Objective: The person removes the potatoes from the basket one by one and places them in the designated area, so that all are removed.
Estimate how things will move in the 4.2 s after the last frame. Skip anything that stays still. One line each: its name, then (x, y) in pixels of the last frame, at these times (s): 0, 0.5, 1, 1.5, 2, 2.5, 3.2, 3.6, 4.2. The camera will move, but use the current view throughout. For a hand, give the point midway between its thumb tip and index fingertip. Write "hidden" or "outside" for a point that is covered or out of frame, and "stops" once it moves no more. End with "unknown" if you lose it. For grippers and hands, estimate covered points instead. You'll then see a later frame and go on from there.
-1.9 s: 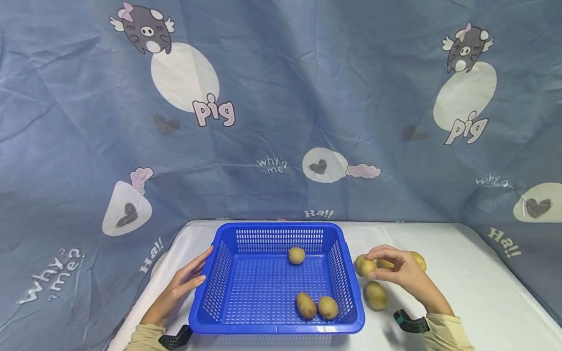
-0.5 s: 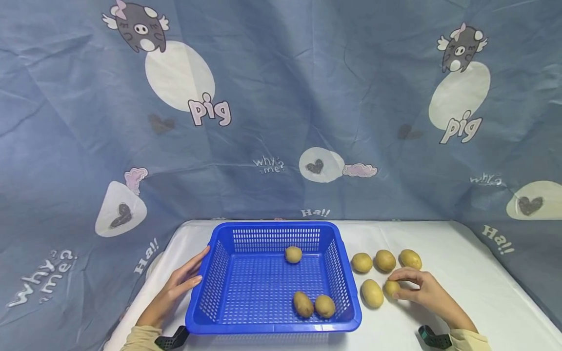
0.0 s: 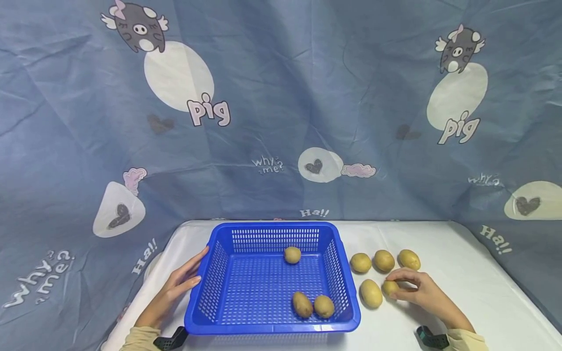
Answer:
right hand: (384, 287) (389, 288) (388, 288) (388, 287) (389, 287) (389, 287) (391, 284) (396, 278) (386, 259)

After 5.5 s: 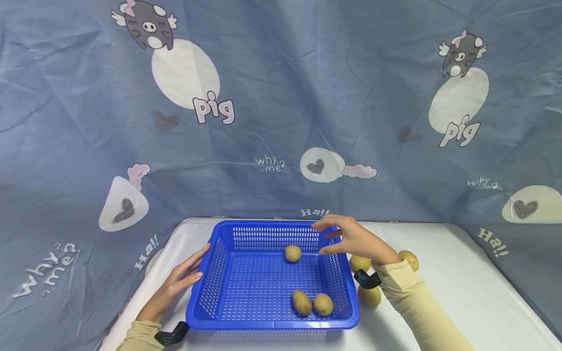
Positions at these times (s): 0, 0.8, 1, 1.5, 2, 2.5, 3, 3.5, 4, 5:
round yellow potato: (292, 253) (292, 254) (292, 254) (292, 255) (292, 261) (286, 264) (285, 267) (295, 266) (291, 260) (297, 249)
right hand: (310, 242) (287, 248) (285, 251) (285, 256) (284, 262) (277, 268) (275, 272) (286, 269) (281, 264) (290, 248)

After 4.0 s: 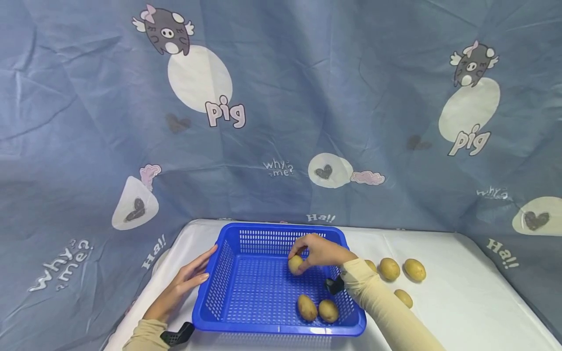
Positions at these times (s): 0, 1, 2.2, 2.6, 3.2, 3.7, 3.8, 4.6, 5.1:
round yellow potato: (297, 264) (304, 253) (347, 248) (363, 253) (392, 268) (413, 279) (415, 283) (427, 296) (429, 297)
right hand: (287, 268) (297, 252) (341, 247) (358, 251) (388, 265) (409, 277) (412, 279) (421, 292) (423, 291)

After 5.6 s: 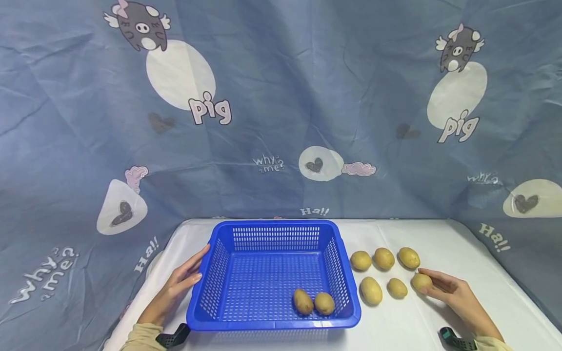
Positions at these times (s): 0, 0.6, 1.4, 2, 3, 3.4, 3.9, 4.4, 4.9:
right hand: (414, 278) (414, 279) (422, 273) (411, 262) (332, 268) (310, 280) (298, 289) (292, 303) (294, 306)

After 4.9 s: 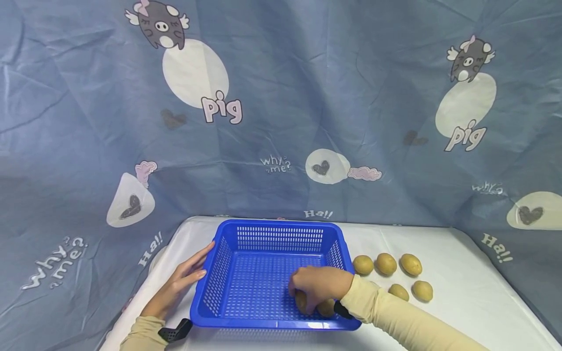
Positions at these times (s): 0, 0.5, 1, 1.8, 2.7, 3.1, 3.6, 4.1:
oblong brownish potato: (304, 302) (304, 302) (299, 294) (301, 276) (326, 278) (349, 283) (372, 295) (379, 320)
right hand: (295, 307) (298, 308) (291, 300) (293, 280) (319, 278) (344, 282) (366, 295) (373, 317)

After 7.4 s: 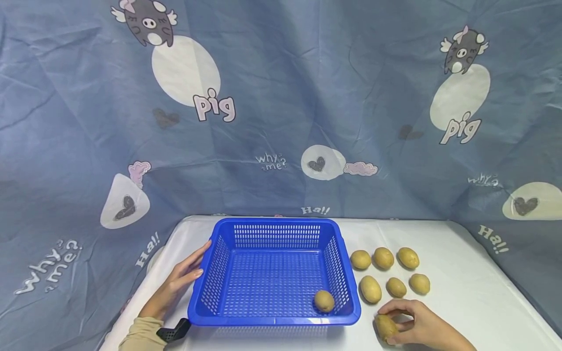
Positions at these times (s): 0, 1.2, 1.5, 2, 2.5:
right hand: (378, 325) (381, 297) (369, 286) (342, 279) (324, 290)

